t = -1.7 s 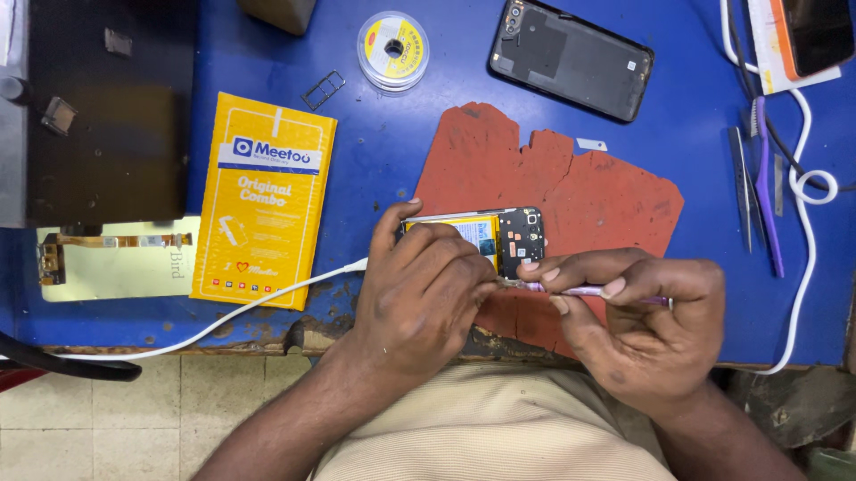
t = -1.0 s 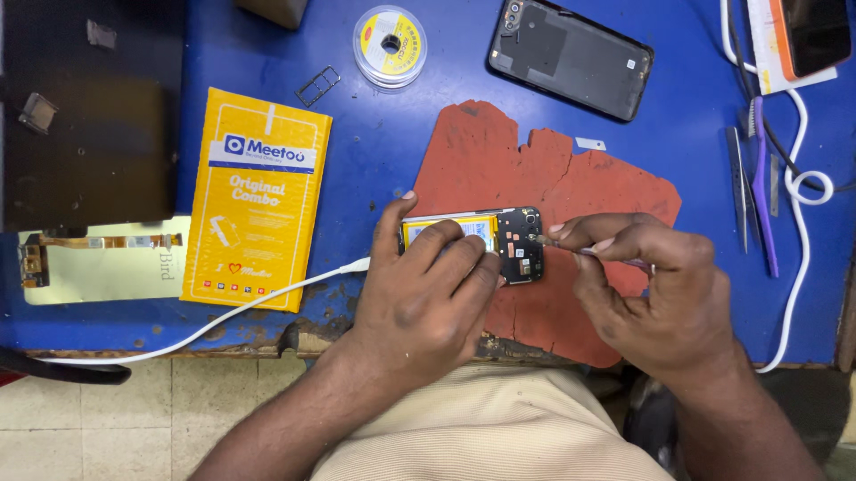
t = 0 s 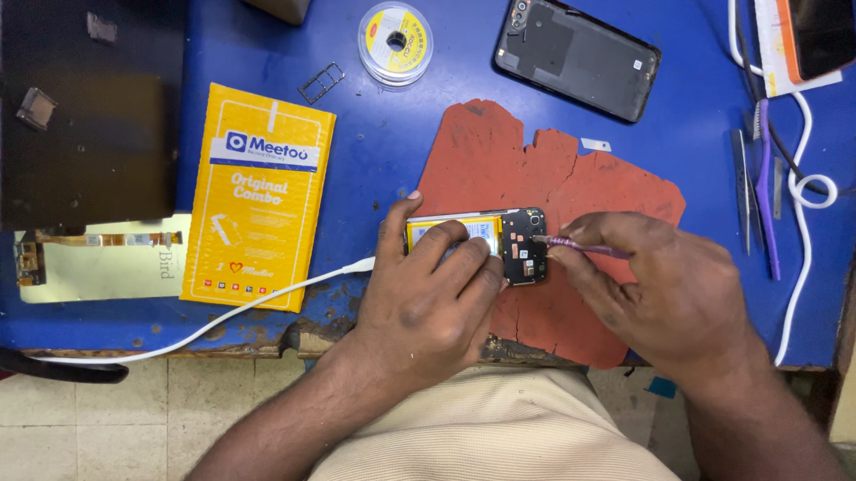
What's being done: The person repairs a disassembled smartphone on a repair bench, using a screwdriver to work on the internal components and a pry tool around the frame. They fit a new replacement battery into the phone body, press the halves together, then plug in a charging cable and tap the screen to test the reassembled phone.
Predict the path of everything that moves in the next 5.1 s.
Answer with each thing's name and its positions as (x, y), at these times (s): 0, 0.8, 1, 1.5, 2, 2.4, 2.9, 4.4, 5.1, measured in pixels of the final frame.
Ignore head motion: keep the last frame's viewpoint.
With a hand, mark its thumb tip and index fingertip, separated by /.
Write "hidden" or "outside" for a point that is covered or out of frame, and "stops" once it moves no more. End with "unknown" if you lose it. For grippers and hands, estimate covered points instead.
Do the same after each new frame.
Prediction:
smartphone body with yellow battery and Meetoo screen film: (464, 247) (466, 248) (466, 249) (467, 249) (468, 247) (467, 248) (485, 252) stops
black phone back cover: (576, 59) (576, 59) (576, 59) (576, 59) (576, 59) (570, 51) (610, 125) (565, 205) (564, 201)
pink precision screwdriver: (588, 247) (580, 253) (588, 240) (713, 145) hidden hidden hidden (724, 166) (724, 166)
metal tweezers: (742, 192) (742, 192) (742, 192) hidden hidden hidden hidden (741, 249) (709, 271)
left hand: (485, 297)/(492, 266) (483, 294)/(493, 263) (482, 294)/(491, 263) (484, 287)/(493, 261) (483, 275)/(489, 253) (485, 283)/(493, 260) (502, 269)/(488, 194) (560, 174)/(577, 158) (546, 262)/(565, 214)
right hand: (556, 256)/(592, 231) (549, 262)/(566, 228) (545, 253)/(568, 221) (694, 152)/(708, 138) (636, 49)/(646, 30) (586, 14)/(586, 8) (645, 67)/(650, 62) (734, 266)/(750, 259) (627, 252)/(642, 237)

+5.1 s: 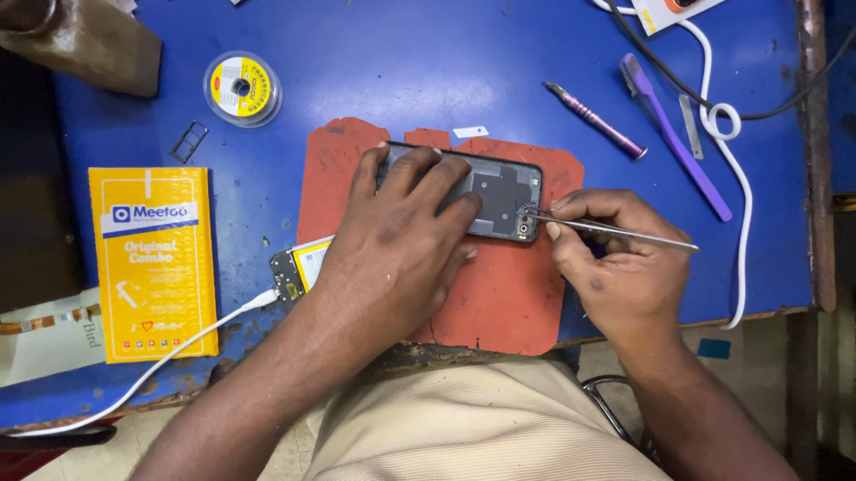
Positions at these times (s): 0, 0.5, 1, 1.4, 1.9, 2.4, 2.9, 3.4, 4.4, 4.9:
metal tweezers: (615, 231) (623, 207) (629, 224) (617, 221) (598, 171) (587, 170) (598, 176) (594, 177) (636, 232) (623, 192)
left hand: (466, 254)/(470, 202) (473, 232)/(487, 195) (467, 229)/(478, 210) (467, 232)/(481, 215) (473, 234)/(470, 170) (479, 237)/(488, 165) (483, 237)/(488, 163) (485, 238)/(491, 166) (486, 242)/(493, 170) (485, 240)/(493, 179)
right hand: (556, 225)/(564, 207) (562, 216)/(571, 200) (555, 226)/(575, 213) (546, 227)/(566, 212) (545, 172)/(557, 159) (538, 167)/(547, 153) (542, 173)/(558, 159) (542, 172)/(552, 163) (579, 228)/(591, 212) (566, 190)/(581, 182)

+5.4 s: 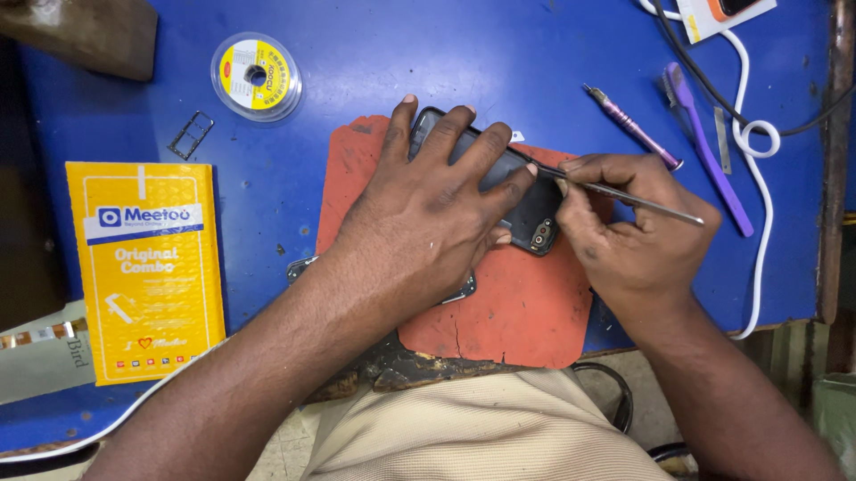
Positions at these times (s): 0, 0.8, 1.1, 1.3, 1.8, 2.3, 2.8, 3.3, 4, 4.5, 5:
black phone back cover: (488, 182) (488, 181) (488, 181) (488, 181) (488, 182) (487, 182) (487, 183) (489, 181) (486, 171) (529, 188) (512, 262)
metal tweezers: (622, 196) (632, 199) (635, 201) (634, 201) (636, 196) (633, 198) (636, 197) (708, 186) (644, 218) (647, 209) (647, 209)
left hand: (498, 235)/(520, 171) (499, 231)/(518, 169) (501, 232)/(519, 168) (500, 234)/(519, 169) (499, 236)/(522, 168) (491, 234)/(516, 169) (494, 233)/(519, 167) (492, 244)/(515, 165) (472, 227)/(512, 114) (535, 242)/(508, 109) (474, 246)/(458, 185)
right hand: (571, 182)/(585, 175) (575, 187)/(591, 180) (575, 187)/(591, 182) (575, 189)/(589, 183) (576, 184)/(595, 179) (576, 183)/(593, 181) (575, 182)/(595, 180) (627, 170)/(655, 165) (625, 237)/(645, 188) (604, 236)/(621, 133) (564, 299)/(548, 154)

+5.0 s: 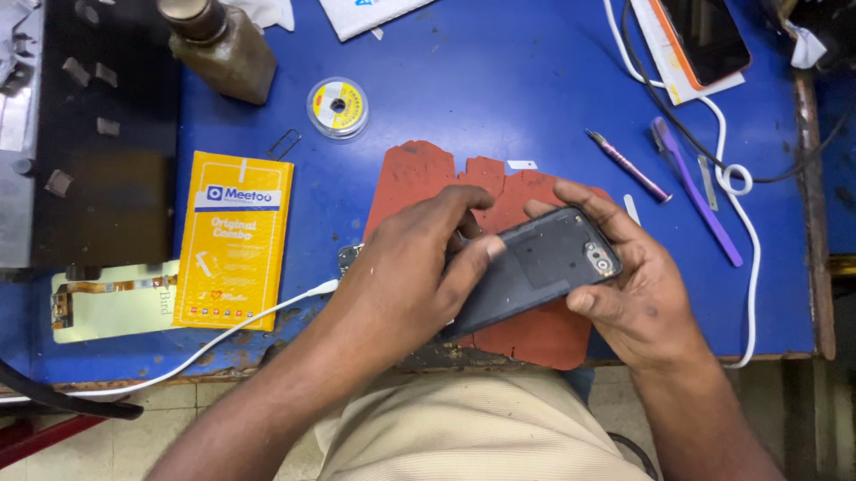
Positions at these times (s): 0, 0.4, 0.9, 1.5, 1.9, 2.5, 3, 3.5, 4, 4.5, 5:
smartphone body with yellow battery and Meetoo screen film: (352, 259) (352, 259) (352, 259) (352, 259) (352, 259) (352, 259) (413, 271) (412, 278) (330, 239) (298, 237) (298, 232)
black phone back cover: (528, 271) (512, 278) (509, 282) (519, 293) (540, 312) (580, 293) (602, 278) (583, 270) (541, 256) (421, 224) (395, 230)
left hand: (497, 251)/(486, 204) (496, 239)/(480, 245) (476, 224)/(480, 225) (479, 264)/(485, 222) (488, 338)/(468, 235) (465, 302)/(450, 220) (425, 321)/(409, 209) (423, 318)/(410, 224) (347, 237)/(355, 185) (328, 214)/(323, 152) (357, 212)/(327, 131)
right hand: (571, 302)/(563, 191) (544, 324)/(550, 202) (551, 321)/(548, 201) (568, 306)/(544, 191) (615, 273)/(529, 194) (644, 310)/(551, 242) (673, 274)/(584, 214) (643, 266)/(567, 206) (587, 252)/(525, 199) (436, 229)/(425, 169) (404, 241)/(409, 164)

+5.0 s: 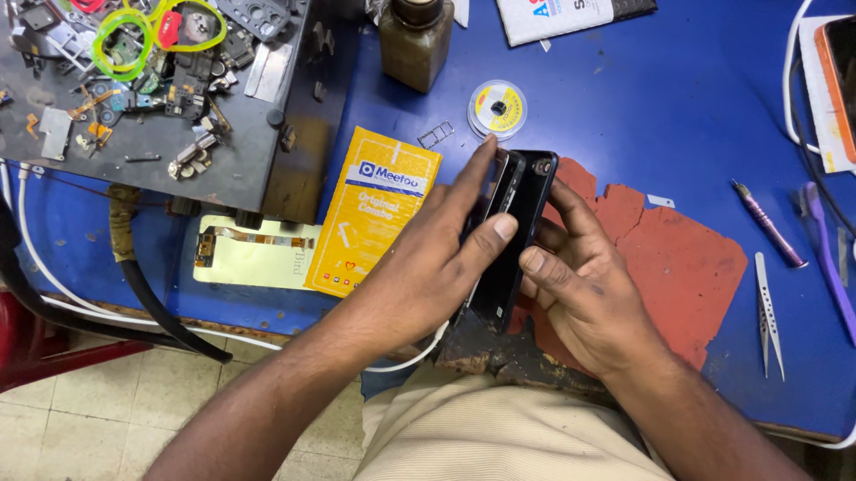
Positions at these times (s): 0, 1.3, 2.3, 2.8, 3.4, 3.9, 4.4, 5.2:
smartphone body with yellow battery and Meetoo screen film: (481, 230) (468, 239) (494, 245) (492, 248) (495, 248) (498, 247) (485, 262) (485, 271)
left hand: (507, 218)/(486, 134) (450, 192)/(507, 174) (510, 241)/(487, 147) (512, 246)/(492, 146) (504, 243)/(499, 149) (489, 245)/(504, 152) (470, 186)/(482, 173) (464, 179)/(491, 198)
right hand: (531, 253)/(537, 178) (531, 259)/(529, 185) (508, 264)/(527, 179) (504, 268)/(525, 178) (502, 276)/(528, 179) (501, 276)/(516, 191) (501, 280)/(502, 210) (501, 278)/(504, 208)

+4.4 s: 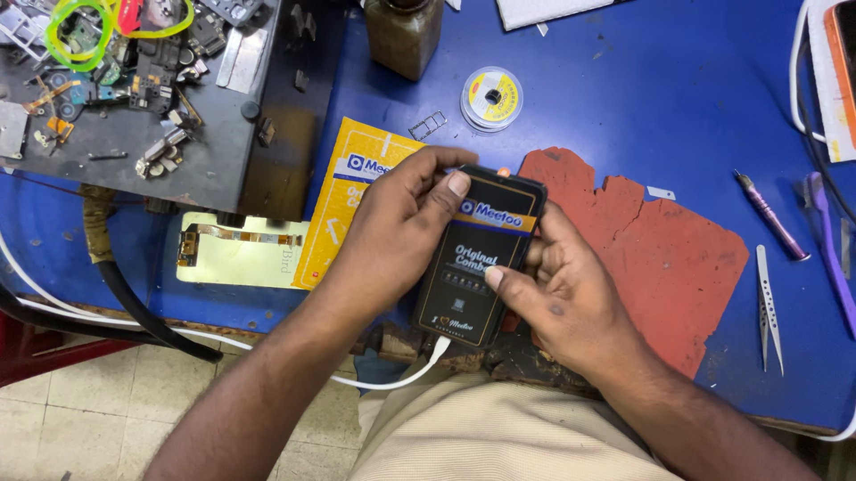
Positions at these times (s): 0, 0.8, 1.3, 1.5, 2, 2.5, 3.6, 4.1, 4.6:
smartphone body with yellow battery and Meetoo screen film: (479, 257) (478, 265) (484, 273) (486, 268) (485, 267) (487, 267) (535, 262) (566, 232) (659, 210)
white charging cable: (241, 345) (241, 345) (241, 345) (241, 345) (241, 345) (241, 345) (217, 353) (252, 346) (241, 350)
left hand: (463, 178)/(475, 164) (456, 170)/(485, 190) (465, 180)/(486, 196) (473, 185)/(490, 194) (489, 233)/(495, 192) (497, 236)/(501, 193) (542, 283)/(512, 281) (494, 305)/(478, 291) (408, 322)/(404, 296)
right hand: (495, 274)/(496, 202) (495, 272)/(499, 200) (498, 258)/(497, 212) (504, 251)/(499, 212) (526, 238)/(523, 201) (520, 245)/(525, 206) (576, 258)/(590, 215) (605, 213)/(622, 169) (693, 189)/(728, 135)

